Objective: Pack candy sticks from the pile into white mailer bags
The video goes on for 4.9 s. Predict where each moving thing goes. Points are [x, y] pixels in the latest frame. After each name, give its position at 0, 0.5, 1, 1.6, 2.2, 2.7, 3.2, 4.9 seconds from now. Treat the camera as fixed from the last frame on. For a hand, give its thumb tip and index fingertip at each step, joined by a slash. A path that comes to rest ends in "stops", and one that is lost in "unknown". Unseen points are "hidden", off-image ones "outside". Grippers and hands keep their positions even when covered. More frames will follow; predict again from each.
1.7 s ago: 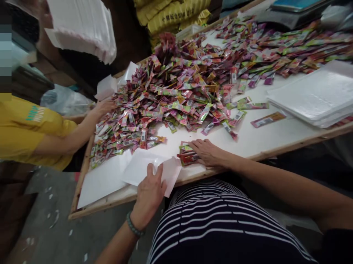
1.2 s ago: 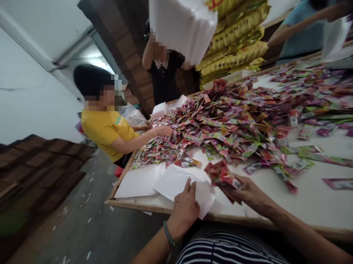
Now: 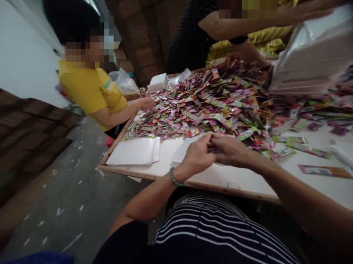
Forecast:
white mailer bag: [188, 150] [204, 133] [198, 134] [216, 145] [226, 150] [215, 153] [216, 146] [206, 155]
bunch of red candy sticks: hidden hidden hidden [214, 126] [228, 137] hidden hidden hidden
left hand: [210, 156]/[216, 135] [201, 129]/[203, 121] [190, 139]/[188, 124] [209, 156]/[209, 141] [212, 132]/[212, 139] [204, 135]/[204, 139] [205, 131]/[203, 137] [199, 135]/[196, 134]
right hand: [209, 154]/[203, 147] [211, 125]/[204, 130] [201, 136]/[204, 133] [229, 133]/[229, 137] [239, 130]/[237, 135] [211, 142]/[212, 145] unknown

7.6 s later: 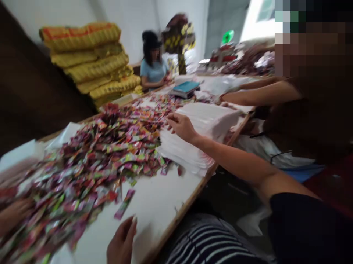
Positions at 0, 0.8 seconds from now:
left hand: [138, 221]/[136, 221] [113, 221]/[120, 202]
right hand: [166, 123]/[165, 126] [148, 207]/[144, 198]

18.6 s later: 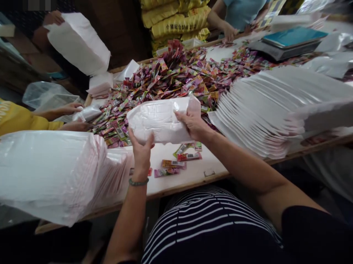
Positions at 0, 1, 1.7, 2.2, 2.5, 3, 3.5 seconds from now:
glossy white mailer bag: [164, 121] [150, 134] stops
red candy stick: [147, 172] [147, 172] [147, 172] [144, 169] [145, 168] [153, 162] [173, 144]
small bunch of colorful candy sticks: [174, 166] [174, 166] [191, 172] [187, 174] [183, 172] stops
green candy stick: hidden [174, 152] [179, 161] [183, 168] [181, 166] stops
green candy stick: hidden hidden hidden [185, 145] [187, 147] [186, 159] [188, 163]
left hand: [149, 136]/[127, 127] [162, 161]/[158, 149] [179, 179]/[186, 173] [146, 167]/[147, 169] [148, 167]/[149, 169] [151, 165]/[156, 163] [171, 143]/[172, 141]
right hand: [174, 110]/[170, 115] [181, 147]/[174, 147] unknown

